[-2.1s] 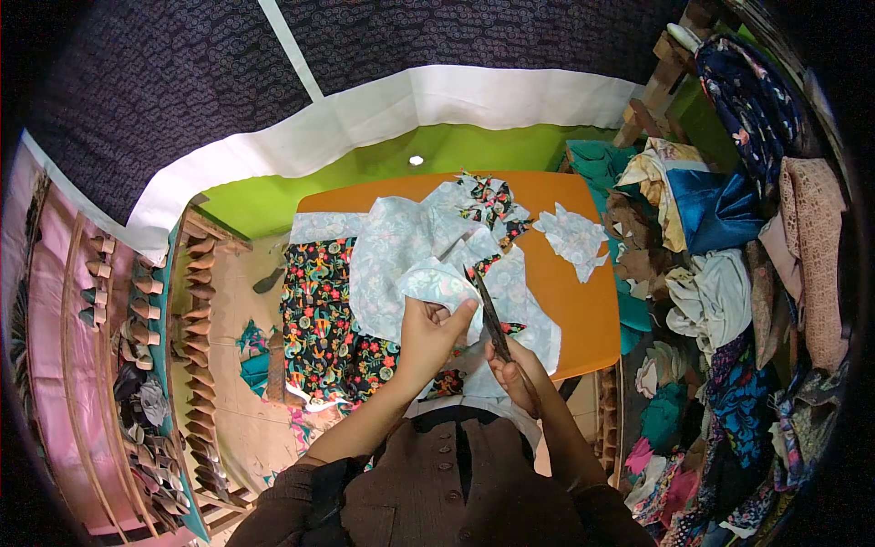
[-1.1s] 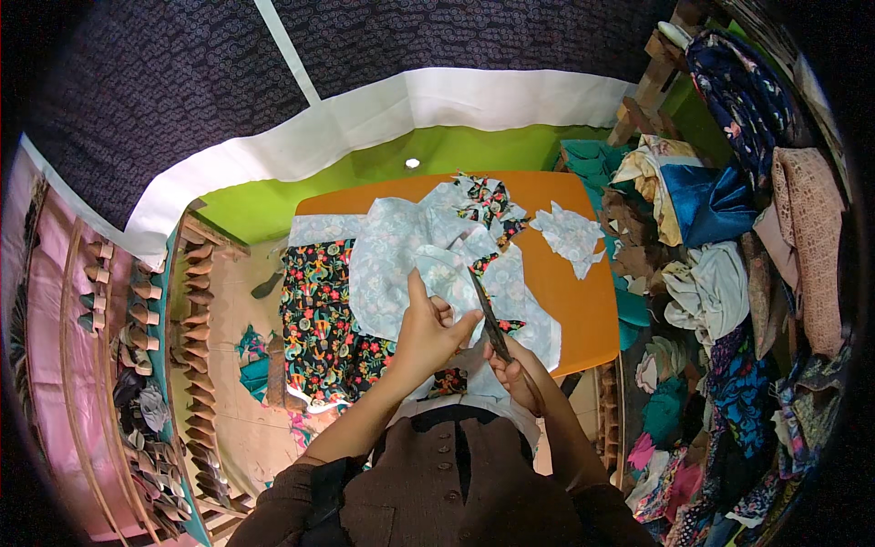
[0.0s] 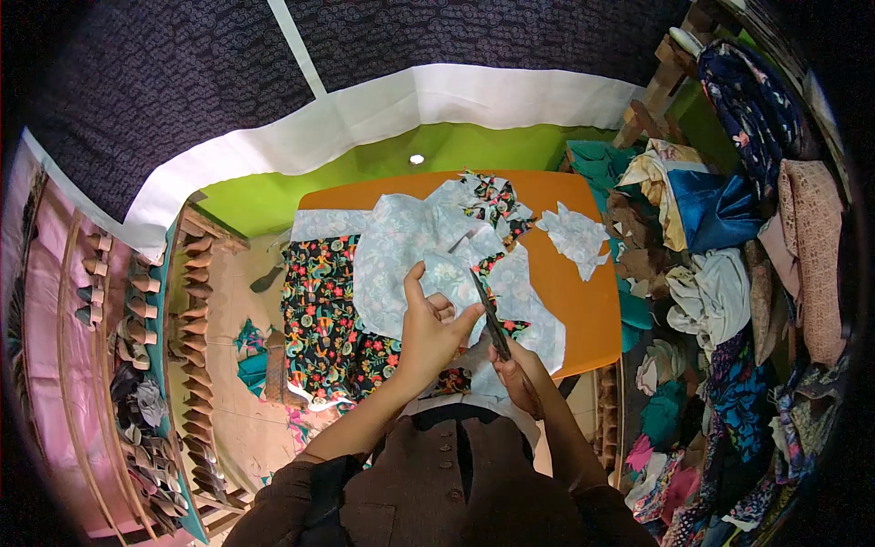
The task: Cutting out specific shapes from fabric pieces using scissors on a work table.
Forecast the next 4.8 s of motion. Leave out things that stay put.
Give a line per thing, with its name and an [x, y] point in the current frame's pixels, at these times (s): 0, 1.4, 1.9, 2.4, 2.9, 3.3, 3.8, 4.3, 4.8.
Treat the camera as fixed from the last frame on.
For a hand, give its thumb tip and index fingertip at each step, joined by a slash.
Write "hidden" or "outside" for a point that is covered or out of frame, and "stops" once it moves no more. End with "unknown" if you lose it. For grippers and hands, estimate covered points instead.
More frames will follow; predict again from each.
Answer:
large metal scissors: [499, 339] [500, 342] [496, 340] [495, 340] [493, 343] [493, 344] [495, 345] [510, 345] [541, 339]
left hand: [478, 306]/[428, 268] [473, 307]/[434, 260] [472, 311]/[428, 256] [474, 318]/[435, 258] [466, 310]/[423, 257] [466, 315]/[424, 257] [469, 312]/[426, 257] [490, 326]/[444, 266] [522, 325]/[474, 267]
right hand: [496, 360]/[490, 350] [492, 364]/[490, 351] [503, 360]/[485, 355] [488, 357]/[485, 350] [490, 367]/[485, 351] [511, 364]/[483, 357] [483, 365]/[479, 351] [533, 361]/[498, 350] [572, 353]/[530, 355]

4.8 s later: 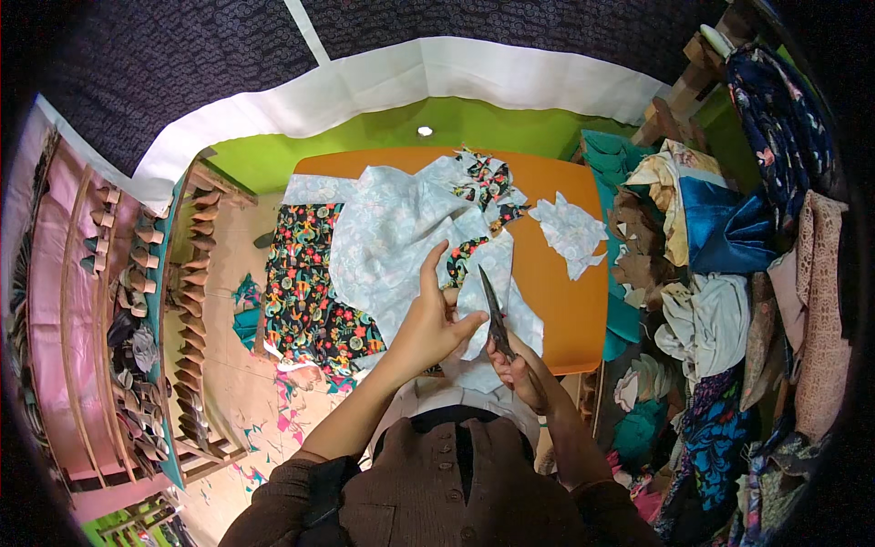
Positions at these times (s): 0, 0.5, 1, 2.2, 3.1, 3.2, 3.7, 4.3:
large metal scissors: [500, 336] [529, 333] [546, 330] [572, 329] [578, 329] [577, 328] [579, 334] [583, 340]
large floral fabric with pale blue reverse: [421, 250] [427, 248] [428, 248] [433, 253] [435, 252] [435, 254] stops
left hand: [482, 318]/[440, 250] [506, 308]/[464, 248] [525, 304]/[479, 249] [545, 300]/[502, 247] [553, 307]/[520, 249] [555, 309]/[524, 251] [552, 313]/[519, 254] [558, 330]/[525, 268]
right hand: [526, 360]/[491, 350] [541, 349]/[523, 351] [548, 349]/[540, 346] [593, 339]/[562, 347] [602, 340]/[568, 344] [606, 340]/[570, 343] [606, 342]/[572, 351] [603, 359]/[575, 354]

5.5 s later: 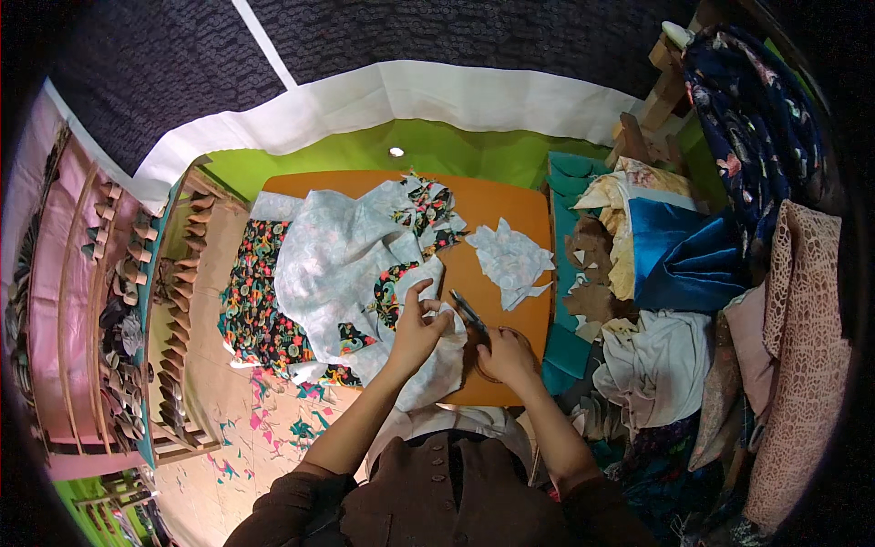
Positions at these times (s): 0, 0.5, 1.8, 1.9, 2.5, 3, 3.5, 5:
small pale blue fabric cutout: [443, 315] [479, 315] [508, 256] [508, 256] hidden hidden hidden hidden
left hand: [450, 314]/[430, 282] [484, 310]/[472, 277] [461, 329]/[460, 309] [452, 338]/[450, 320] [404, 322]/[400, 309] [340, 282]/[361, 286] [314, 272]/[342, 269] [346, 307]/[354, 310]
right hand: [486, 346]/[496, 327] [485, 324]/[483, 311] [502, 305]/[501, 294] [478, 320]/[477, 308] [425, 302]/[430, 292] [372, 313]/[383, 284] [378, 331]/[375, 305] [475, 331]/[484, 312]

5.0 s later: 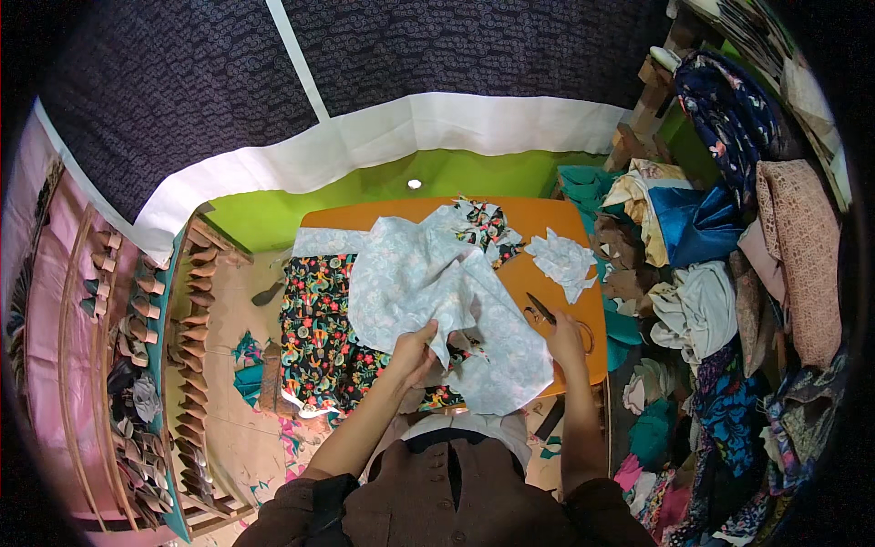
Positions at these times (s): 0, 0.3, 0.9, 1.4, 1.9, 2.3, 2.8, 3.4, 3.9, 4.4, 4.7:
large metal scissors: [556, 325] [562, 331] [552, 329] [528, 342] [481, 339] [479, 341] [473, 339] [463, 343] stops
left hand: [437, 324]/[442, 327] [444, 323]/[451, 326] [456, 316]/[453, 331] [449, 285]/[460, 286] [449, 292]/[461, 311] [438, 301]/[450, 336] [438, 305]/[444, 333] [421, 296]/[434, 338] [445, 304]/[443, 331] [450, 304]/[449, 324] [449, 299]/[446, 324]
right hand: [549, 326]/[551, 308] [566, 351]/[574, 326] [552, 350]/[565, 326] [516, 375]/[510, 338] [484, 369]/[467, 341] [496, 375]/[460, 342] [496, 370]/[456, 344] [477, 373]/[446, 351] [472, 374]/[447, 348] stops

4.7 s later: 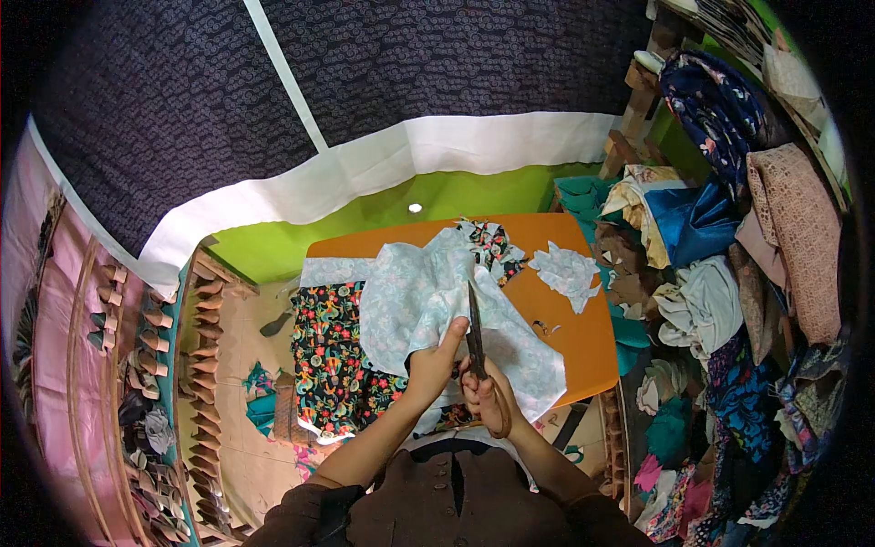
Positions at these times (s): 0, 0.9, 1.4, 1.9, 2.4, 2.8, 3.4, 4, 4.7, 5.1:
large metal scissors: [477, 356] [493, 353] [495, 355] [500, 353] [494, 359] [488, 364] [494, 365] [497, 367] stops
left hand: [459, 320]/[457, 344] [481, 335]/[474, 339] [479, 342]/[474, 335] [472, 350]/[467, 338] [462, 325]/[455, 316] [459, 327]/[449, 323] [468, 335]/[448, 316] [470, 344]/[456, 323] [473, 362]/[462, 328] [467, 357]/[454, 318]
right hand: [488, 383]/[462, 367] [513, 374]/[476, 361] [516, 376]/[477, 356] [520, 372]/[485, 365] [487, 388]/[483, 368] [505, 392]/[473, 376] [511, 383]/[482, 374] [511, 383]/[484, 377] [524, 385]/[485, 380] [520, 385]/[490, 381]

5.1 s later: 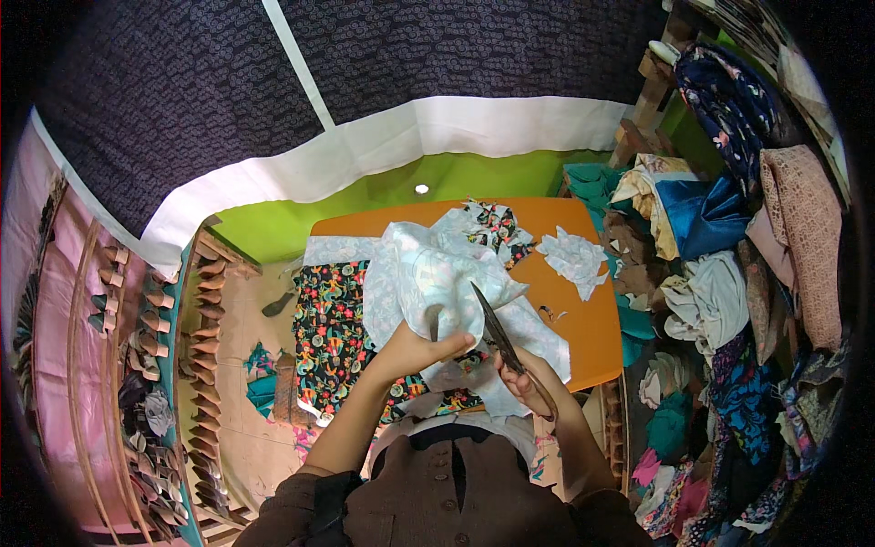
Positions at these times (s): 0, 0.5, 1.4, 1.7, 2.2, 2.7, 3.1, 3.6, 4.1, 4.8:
large metal scissors: [509, 354] [504, 353] [495, 353] [492, 358] [489, 357] [495, 369] [542, 385] [565, 356] [583, 357] [600, 346]
large floral fabric with pale blue reverse: [448, 289] [449, 293] [449, 293] [449, 293] [449, 294] [446, 290] [455, 289] [472, 293] [484, 294] [487, 295]
left hand: [473, 340]/[459, 299] [479, 317]/[461, 291] [476, 336]/[454, 292] [473, 344]/[457, 300] [473, 346]/[464, 311] [457, 318]/[459, 317] [479, 313]/[469, 298] [542, 338]/[521, 315] [561, 339]/[538, 313] [566, 329]/[536, 301]
right hand: [526, 371]/[495, 366] [528, 368]/[490, 367] [507, 377]/[480, 368] [481, 386]/[482, 362] [499, 383]/[478, 371] [528, 377]/[483, 383] [570, 389]/[526, 402] [598, 369]/[549, 373] [617, 349]/[569, 372] [633, 353]/[587, 361]

